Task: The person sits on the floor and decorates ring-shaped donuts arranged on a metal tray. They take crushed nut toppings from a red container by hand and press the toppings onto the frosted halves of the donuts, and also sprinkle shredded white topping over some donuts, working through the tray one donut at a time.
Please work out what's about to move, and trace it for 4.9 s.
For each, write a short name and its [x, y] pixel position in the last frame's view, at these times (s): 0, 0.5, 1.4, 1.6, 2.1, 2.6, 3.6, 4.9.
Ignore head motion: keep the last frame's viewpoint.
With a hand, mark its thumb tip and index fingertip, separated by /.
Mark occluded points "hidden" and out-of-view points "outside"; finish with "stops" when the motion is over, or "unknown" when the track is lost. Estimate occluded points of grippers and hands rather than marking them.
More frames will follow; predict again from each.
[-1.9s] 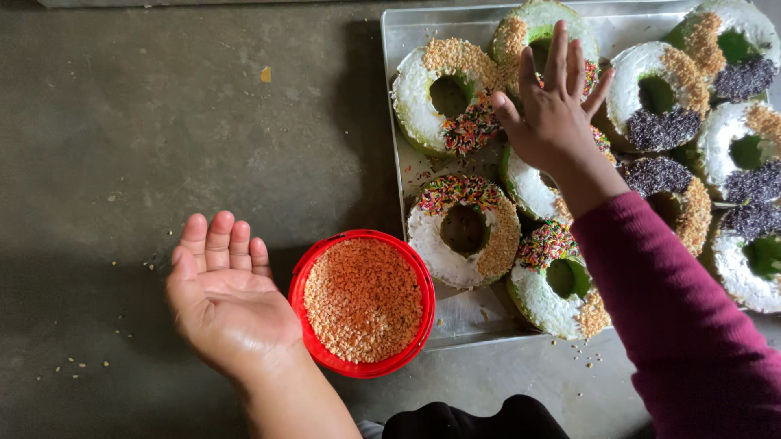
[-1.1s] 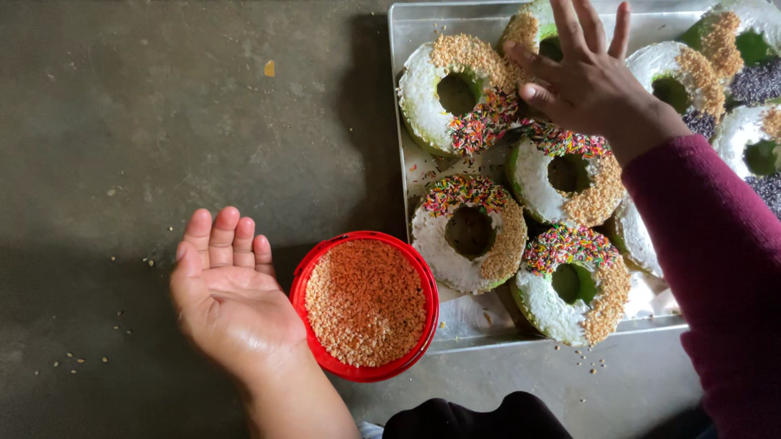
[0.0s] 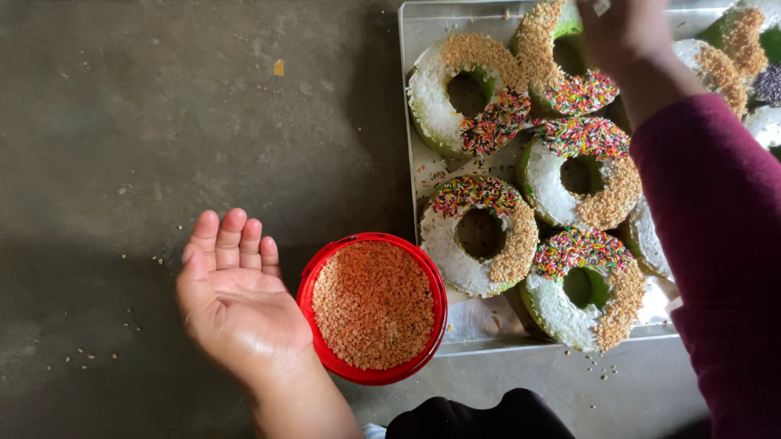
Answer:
left hand: [184, 258]/[207, 217] [174, 257]/[197, 217] [471, 288]/[488, 255] [541, 315]/[557, 291] [568, 283]/[577, 269] [522, 225]/[529, 214] [514, 230]/[519, 217] [516, 221]/[522, 209]

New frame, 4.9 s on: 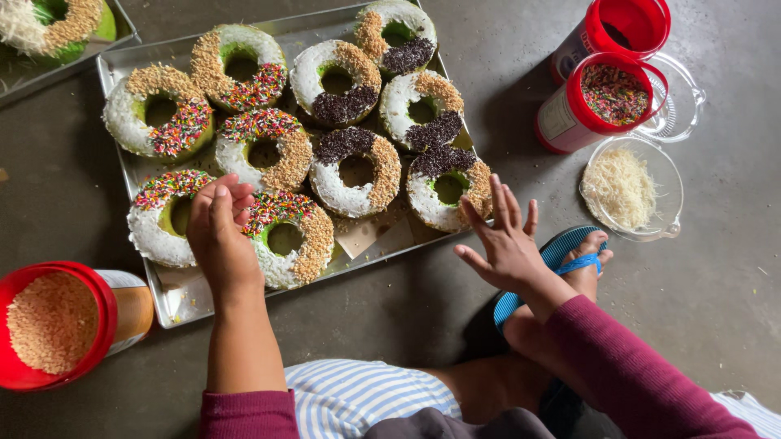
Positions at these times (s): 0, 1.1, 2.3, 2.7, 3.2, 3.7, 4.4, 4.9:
left hand: [218, 188]/[232, 178] [217, 199]/[224, 186] [226, 201]/[228, 190] [226, 199]/[229, 187] [227, 196]/[231, 185] [234, 192]/[236, 181] stops
right hand: [457, 250]/[464, 200] [455, 125]/[444, 90] [446, 114]/[431, 77] [438, 115]/[427, 76] [428, 108]/[442, 73] [434, 89]/[434, 87] [374, 111]/[359, 75] [360, 75]/[361, 36]

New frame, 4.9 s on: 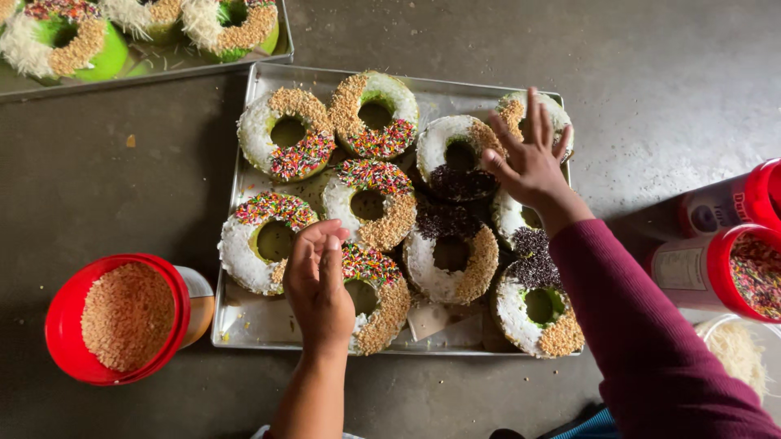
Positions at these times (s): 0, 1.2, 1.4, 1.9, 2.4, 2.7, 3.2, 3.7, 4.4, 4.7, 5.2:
right hand: [484, 156]/[495, 116] [443, 141]/[480, 108] [446, 130]/[479, 101] [522, 147]/[531, 87] [517, 170]/[533, 102] [519, 164]/[517, 118] [516, 185]/[506, 144] [519, 171]/[520, 136] [506, 149]/[502, 116] [508, 136]/[516, 100] [516, 129]/[505, 102]

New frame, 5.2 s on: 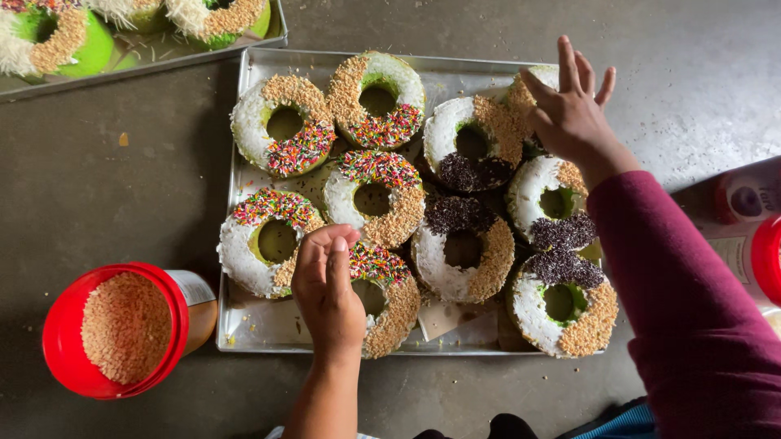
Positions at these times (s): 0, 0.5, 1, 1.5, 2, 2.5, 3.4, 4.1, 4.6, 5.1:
left hand: [339, 242]/[349, 234] [338, 244]/[347, 235] [339, 245]/[348, 235] [339, 242]/[349, 234] [341, 238]/[350, 231] [340, 234]/[348, 228] [341, 236]/[350, 228] [338, 235]/[348, 227] [340, 215]/[349, 209] [478, 385]/[452, 314]
right hand: [534, 106]/[521, 76] [535, 93]/[519, 70] [550, 90]/[535, 66] [547, 109]/[524, 108] [564, 128]/[533, 109] [554, 112]/[517, 90] [551, 59]/[550, 59] [572, 74]/[557, 41] [568, 104]/[607, 39] [497, 290]/[477, 257]

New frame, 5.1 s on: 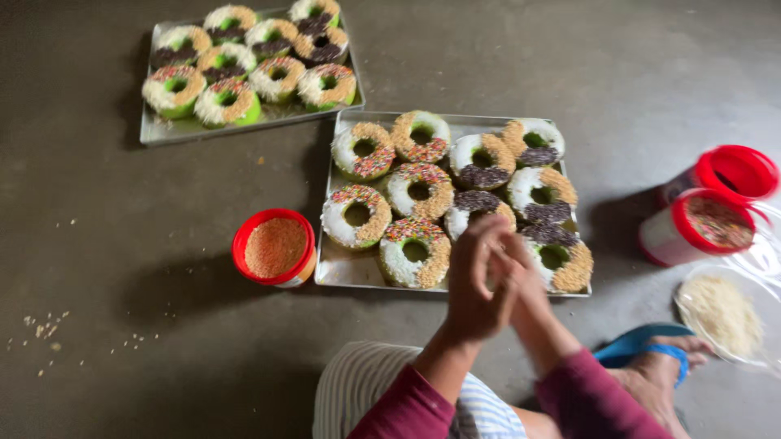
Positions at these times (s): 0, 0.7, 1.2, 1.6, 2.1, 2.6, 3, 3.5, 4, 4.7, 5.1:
clear hinged plastic container of shredded cheese: [726, 317] [726, 317] [726, 317] [726, 317] [726, 317] [717, 329] [669, 340] stops
left hand: [494, 260]/[477, 227] [191, 297]/[239, 241] [458, 290]/[433, 294] [515, 254]/[501, 245] [470, 240]/[470, 248] [446, 248]/[449, 241] [442, 251]/[447, 245] [445, 248]/[450, 245] [445, 250]/[450, 246] [445, 242]/[450, 237] [433, 231]/[439, 227]
right hand: [506, 244]/[492, 230] [524, 302]/[539, 266] [710, 331]/[725, 312] [676, 314]/[689, 290] [630, 312]/[653, 296] [659, 338]/[666, 328] [650, 335]/[671, 318] [693, 342]/[687, 333] [668, 346]/[672, 335] [685, 348]/[678, 338] [693, 336]/[685, 325]

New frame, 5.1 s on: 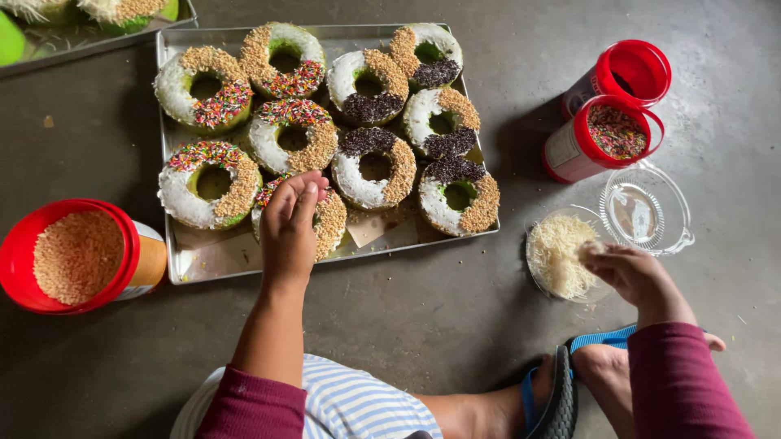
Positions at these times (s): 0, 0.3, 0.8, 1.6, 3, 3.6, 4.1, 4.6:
pinch of shredded cheese: [588, 254] [535, 186] [453, 212] [438, 195] [438, 204] stops
right hand: [586, 244]/[580, 234] [551, 187]/[535, 181] [462, 218]/[451, 211] [449, 196]/[434, 192] [456, 189]/[431, 186] [465, 203]/[438, 187] [468, 204]/[438, 186] [462, 234]/[435, 205]

